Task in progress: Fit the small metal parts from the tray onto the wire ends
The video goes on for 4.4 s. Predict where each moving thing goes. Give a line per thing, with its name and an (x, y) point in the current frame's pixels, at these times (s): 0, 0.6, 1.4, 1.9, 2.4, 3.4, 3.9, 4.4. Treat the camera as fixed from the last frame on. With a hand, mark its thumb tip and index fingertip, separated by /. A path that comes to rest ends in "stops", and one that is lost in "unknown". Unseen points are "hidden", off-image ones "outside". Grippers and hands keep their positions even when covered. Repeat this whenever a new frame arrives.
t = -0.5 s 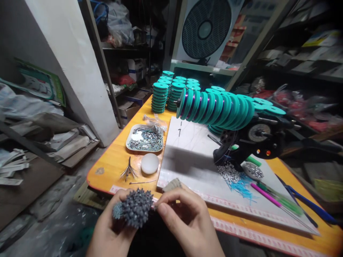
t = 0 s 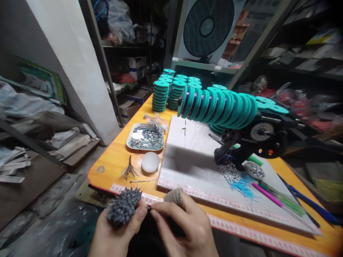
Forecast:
bundle of light-blue-tipped wires: (110, 209) (111, 208) (115, 148) (116, 128) (119, 141) (129, 193) (129, 198) (130, 204)
spiky dark grey bundle of beaded wires: (125, 206) (126, 204) (123, 182) (122, 170) stops
thin purple needle: (149, 208) (150, 207) (142, 218) (148, 209) hidden hidden hidden hidden
right hand: (160, 212)/(152, 211) (161, 210)/(153, 207) (160, 217)/(156, 220) (162, 207)/(157, 211) (170, 203)/(162, 205) (166, 221)/(167, 225) (167, 226)/(168, 229) (166, 210)/(160, 213)

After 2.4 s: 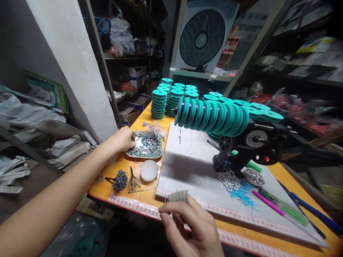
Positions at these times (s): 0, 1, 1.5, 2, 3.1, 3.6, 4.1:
bundle of light-blue-tipped wires: (118, 150) (126, 204) (127, 209) (127, 215) (122, 206) hidden hidden
small silver metal cylinder: hidden (149, 211) (149, 214) (150, 216) (149, 223) (151, 225) hidden
left hand: (137, 141)/(133, 141) (156, 213)/(147, 203) unknown
right hand: (167, 213)/(159, 216) (164, 232)/(164, 237) (165, 238)/(166, 242) (164, 220)/(158, 224) (157, 228)/(148, 220) (157, 228)/(152, 224) unknown

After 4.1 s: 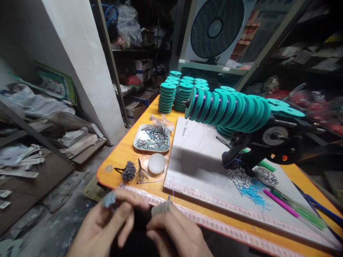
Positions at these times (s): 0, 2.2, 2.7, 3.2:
fanned bundle of thin dark wires: (141, 173) hidden (169, 237) hidden

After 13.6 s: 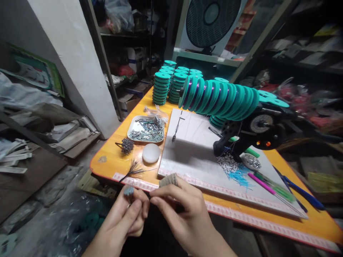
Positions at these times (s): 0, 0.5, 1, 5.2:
bundle of light-blue-tipped wires: (129, 191) (149, 191) (132, 190) (120, 188)
left hand: (142, 196)/(145, 208) (156, 193)/(157, 193) (139, 188)/(143, 199) (125, 174)/(119, 200)
right hand: (156, 197)/(151, 198) (157, 188)/(153, 191) (170, 195)/(166, 195) (173, 203)/(171, 213)

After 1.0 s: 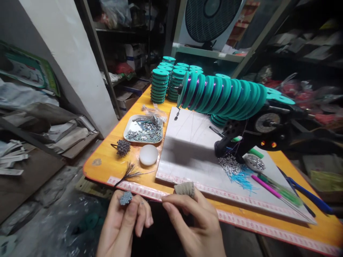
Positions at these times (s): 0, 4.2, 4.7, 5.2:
bundle of light-blue-tipped wires: (125, 198) (111, 198) (118, 181) (124, 167)
left hand: (133, 196)/(137, 207) (116, 182)/(110, 211) (135, 122)/(141, 125) (144, 132)/(136, 132)
right hand: (168, 202)/(163, 202) (170, 213)/(168, 224) unknown

